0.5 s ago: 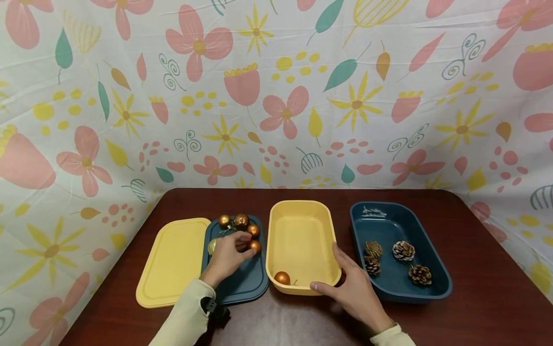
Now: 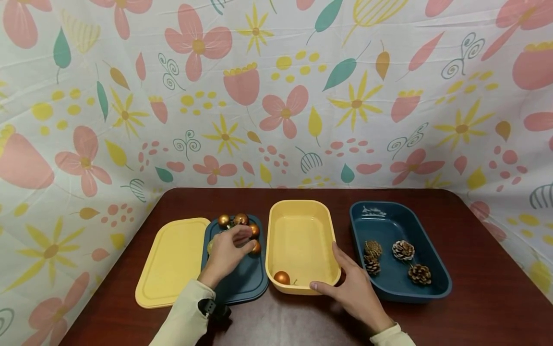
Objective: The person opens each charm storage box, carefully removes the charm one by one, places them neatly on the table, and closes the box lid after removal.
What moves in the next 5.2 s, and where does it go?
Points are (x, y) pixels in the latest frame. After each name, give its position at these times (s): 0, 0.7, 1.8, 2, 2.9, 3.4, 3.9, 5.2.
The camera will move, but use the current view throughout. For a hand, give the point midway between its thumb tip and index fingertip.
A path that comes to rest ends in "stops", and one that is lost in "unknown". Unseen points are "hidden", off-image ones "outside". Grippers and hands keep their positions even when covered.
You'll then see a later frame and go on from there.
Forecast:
shiny orange bauble: (281, 278) (281, 278) (285, 278) (286, 279) (292, 262) (292, 248) (284, 239) (244, 236)
left hand: (264, 236) (288, 247) (298, 280) (295, 281) (305, 263) (303, 247) (293, 237) (252, 235)

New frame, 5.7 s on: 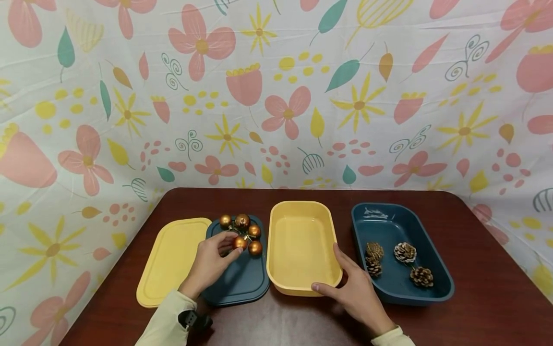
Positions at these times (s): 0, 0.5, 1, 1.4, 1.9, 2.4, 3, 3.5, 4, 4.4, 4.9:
shiny orange bauble: (240, 243) (241, 249) (241, 251) (242, 252) (243, 253) (256, 265) stops
left hand: (250, 243) (251, 249) (251, 252) (250, 252) (249, 250) (251, 248) (265, 251) (279, 255) (279, 256) (282, 256) (301, 260)

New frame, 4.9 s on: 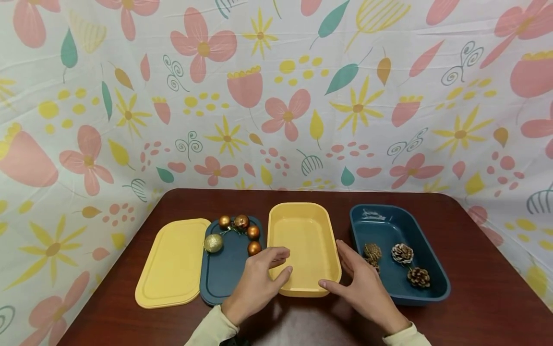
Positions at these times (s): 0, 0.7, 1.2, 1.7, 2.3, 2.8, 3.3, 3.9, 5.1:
left hand: (300, 260) (313, 264) (318, 263) (334, 258) (350, 261) (370, 261) (388, 260) (405, 258) (437, 272)
right hand: (336, 257) (366, 247) (395, 242) (419, 242) (438, 253) (436, 263) (435, 268) stops

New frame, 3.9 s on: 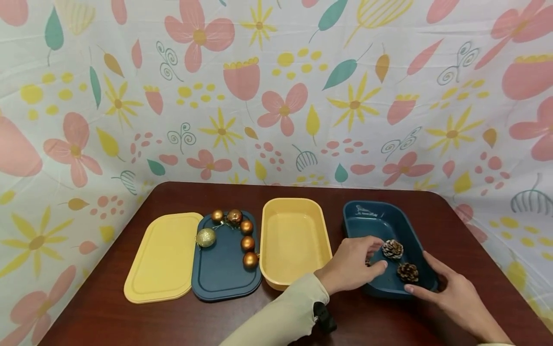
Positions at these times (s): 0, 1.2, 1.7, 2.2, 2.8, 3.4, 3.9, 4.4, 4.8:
brown pine cone: (408, 272) (412, 272) (411, 273) (410, 275) (411, 258) (414, 250) (397, 247) (360, 228) (341, 227)
left hand: (397, 254) (427, 268) unknown

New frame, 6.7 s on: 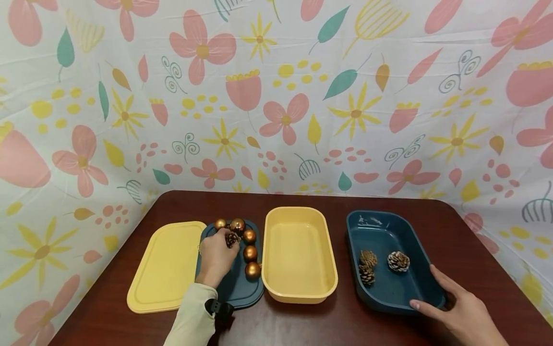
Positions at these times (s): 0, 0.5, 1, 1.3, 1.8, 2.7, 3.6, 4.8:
brown pine cone with twine: (366, 275) (366, 275) (366, 275) (366, 275) (366, 275) (366, 275) hidden (388, 264)
left hand: (243, 238) (246, 243) (247, 240) (251, 233) (279, 227) (378, 263) (392, 289) (398, 266)

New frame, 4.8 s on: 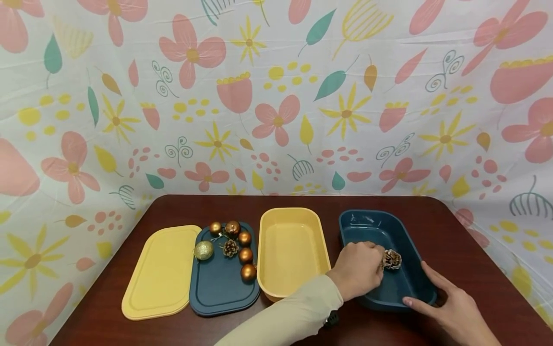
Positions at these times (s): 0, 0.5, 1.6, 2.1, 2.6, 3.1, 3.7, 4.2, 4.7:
brown pine cone with twine: (381, 261) (372, 247) (306, 216) (277, 218) (247, 225) (231, 251) (227, 264) (227, 264) (234, 273)
left hand: (391, 263) (389, 244) (317, 214) (288, 214) (255, 223) (242, 249) (240, 262) (238, 260) (242, 243)

